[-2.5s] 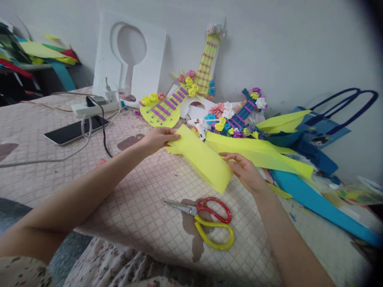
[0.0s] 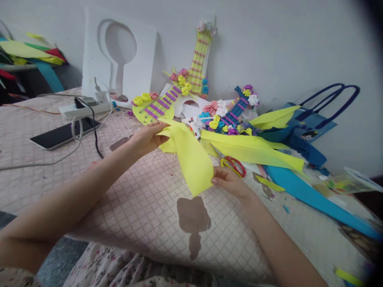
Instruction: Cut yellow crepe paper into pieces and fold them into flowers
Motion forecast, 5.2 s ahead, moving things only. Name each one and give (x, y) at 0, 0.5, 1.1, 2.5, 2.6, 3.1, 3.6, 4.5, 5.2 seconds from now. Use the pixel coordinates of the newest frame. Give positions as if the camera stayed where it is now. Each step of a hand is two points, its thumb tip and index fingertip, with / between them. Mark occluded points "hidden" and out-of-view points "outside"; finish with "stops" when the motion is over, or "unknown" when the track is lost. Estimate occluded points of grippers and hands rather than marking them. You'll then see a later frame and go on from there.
folded yellow crepe paper strip: (191, 156) (193, 163) (193, 184) (205, 181) (205, 181) (203, 180) (201, 181) (200, 189) (189, 205)
left hand: (167, 125)/(168, 124) (170, 150)/(165, 150) (168, 171)/(167, 160) (193, 164)/(186, 166) (193, 164)/(187, 165) (192, 159)/(186, 161) (184, 147)/(180, 150) (191, 157)/(183, 160) (194, 161)/(191, 163)
right hand: (211, 180)/(213, 181) (227, 166)/(231, 172) (218, 166)/(216, 168) (203, 164)/(205, 165) (202, 165)/(204, 166) (203, 167)/(201, 167) (196, 179)/(196, 171) (198, 166)/(199, 170) (201, 164)/(203, 170)

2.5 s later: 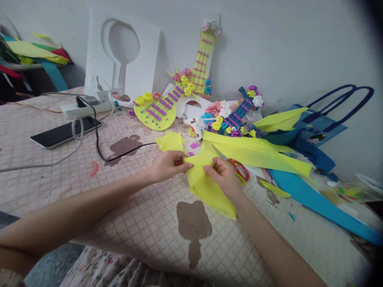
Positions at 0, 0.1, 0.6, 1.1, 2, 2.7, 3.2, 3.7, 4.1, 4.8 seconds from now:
folded yellow crepe paper strip: (206, 185) (206, 185) (204, 184) (202, 185) (201, 194) (189, 211) (187, 213) stops
left hand: (195, 167)/(188, 169) (195, 167)/(188, 168) (193, 162)/(187, 164) (186, 149)/(181, 152) (192, 160)/(184, 162) (196, 164)/(192, 166) (196, 167)/(191, 169) (195, 166)/(189, 169) (194, 165)/(188, 169) (195, 169)/(189, 171)
right hand: (205, 167)/(207, 168) (204, 168)/(206, 169) (204, 170)/(203, 170) (198, 183)/(197, 174) (200, 170)/(200, 173) (203, 167)/(205, 173) stops

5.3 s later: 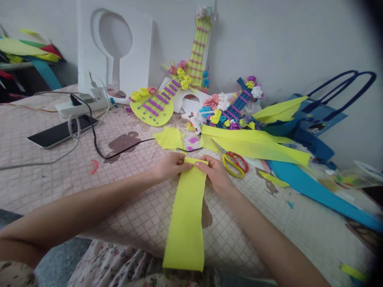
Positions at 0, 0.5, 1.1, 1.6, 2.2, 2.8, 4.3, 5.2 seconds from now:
folded yellow crepe paper strip: (187, 214) (188, 201) (197, 179) (192, 174) (186, 174) (181, 176) (180, 176) (199, 168)
left hand: (198, 166)/(185, 168) (202, 179)/(200, 178) (198, 185)/(199, 182) (188, 179)/(185, 175) (179, 179)/(181, 177) (171, 165)/(170, 155) (156, 184)/(156, 159) (191, 165)/(187, 164)
right hand: (196, 162)/(198, 164) (204, 155)/(207, 157) (220, 148)/(222, 149) (220, 152)/(222, 153) (216, 159)/(219, 154) (213, 165)/(209, 161) (211, 163)/(209, 158) (227, 152)/(233, 137)

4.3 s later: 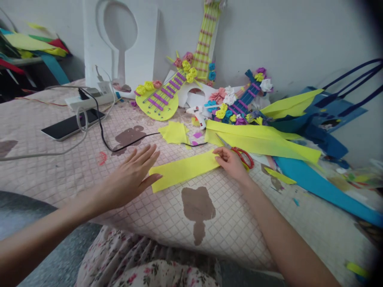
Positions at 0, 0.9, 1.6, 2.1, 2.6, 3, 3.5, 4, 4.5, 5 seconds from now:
folded yellow crepe paper strip: (184, 170) (203, 162) (220, 150) (221, 139) (210, 134) (203, 134) (193, 135) (174, 167) (188, 206) (189, 196)
left hand: (161, 176)/(161, 152) (195, 159)/(191, 158) (192, 157)/(194, 156) (189, 136)/(182, 137) (175, 119)/(173, 123) (173, 117)/(170, 118) (168, 113)/(166, 116) (173, 118)/(170, 124) (195, 152)/(189, 154) (200, 140)/(196, 145)
right hand: (216, 158)/(214, 153) (232, 146)/(239, 132) (252, 142)/(261, 132) (253, 141)/(263, 133) (239, 145)/(244, 137) (234, 146)/(238, 139) (223, 152)/(226, 144) (228, 152)/(209, 150) (196, 160)/(194, 166) (201, 157)/(204, 164)

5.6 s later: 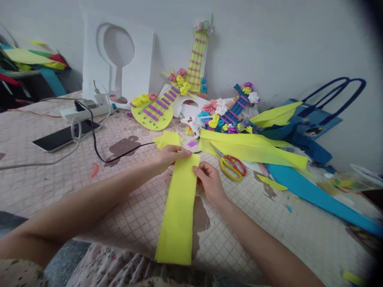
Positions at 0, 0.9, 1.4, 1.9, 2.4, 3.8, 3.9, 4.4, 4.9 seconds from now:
folded yellow crepe paper strip: (180, 207) (178, 207) (178, 202) (163, 193) (163, 195) (164, 168) (162, 166) (159, 157) (159, 157)
red and yellow handled scissors: (226, 163) (226, 163) (226, 163) (226, 161) (227, 158) (218, 164) (213, 168) (203, 177) (203, 177)
left hand: (194, 154)/(189, 156) (193, 149)/(193, 158) (196, 172)/(196, 170) (185, 167)/(186, 166) (184, 173)/(186, 170) (179, 152)/(180, 148) (176, 148)/(177, 143) (169, 140)/(170, 135) (170, 141)/(170, 137)
right hand: (194, 167)/(197, 174) (202, 161)/(203, 166) (211, 155)/(210, 160) (225, 164)/(234, 163) (227, 162)/(234, 160) (223, 159)/(204, 166) (221, 164)/(196, 172) (217, 166)/(190, 192) (217, 165)/(193, 192)

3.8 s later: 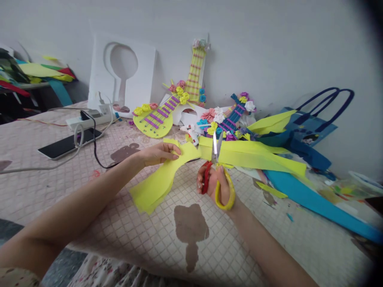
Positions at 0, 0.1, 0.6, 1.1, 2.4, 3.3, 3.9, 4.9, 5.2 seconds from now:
folded yellow crepe paper strip: (163, 175) (162, 173) (159, 165) (158, 165) (158, 166) (156, 166) (156, 167) stops
red and yellow handled scissors: (215, 171) (209, 175) (200, 184) stops
left hand: (178, 159)/(179, 155) (175, 155)/(176, 151) (168, 147)/(170, 143) (170, 148)/(169, 145) (168, 156)/(170, 153) (167, 155)/(168, 152) (167, 157)/(169, 154) (167, 158)/(169, 156) (170, 164)/(173, 161)
right hand: (220, 166)/(203, 173) (218, 171)/(194, 179) (214, 173)/(188, 199) (215, 173)/(191, 199) (213, 173)/(191, 201) (210, 174)/(197, 201) (210, 175)/(190, 203) (210, 175)/(194, 200) (211, 174)/(192, 200)

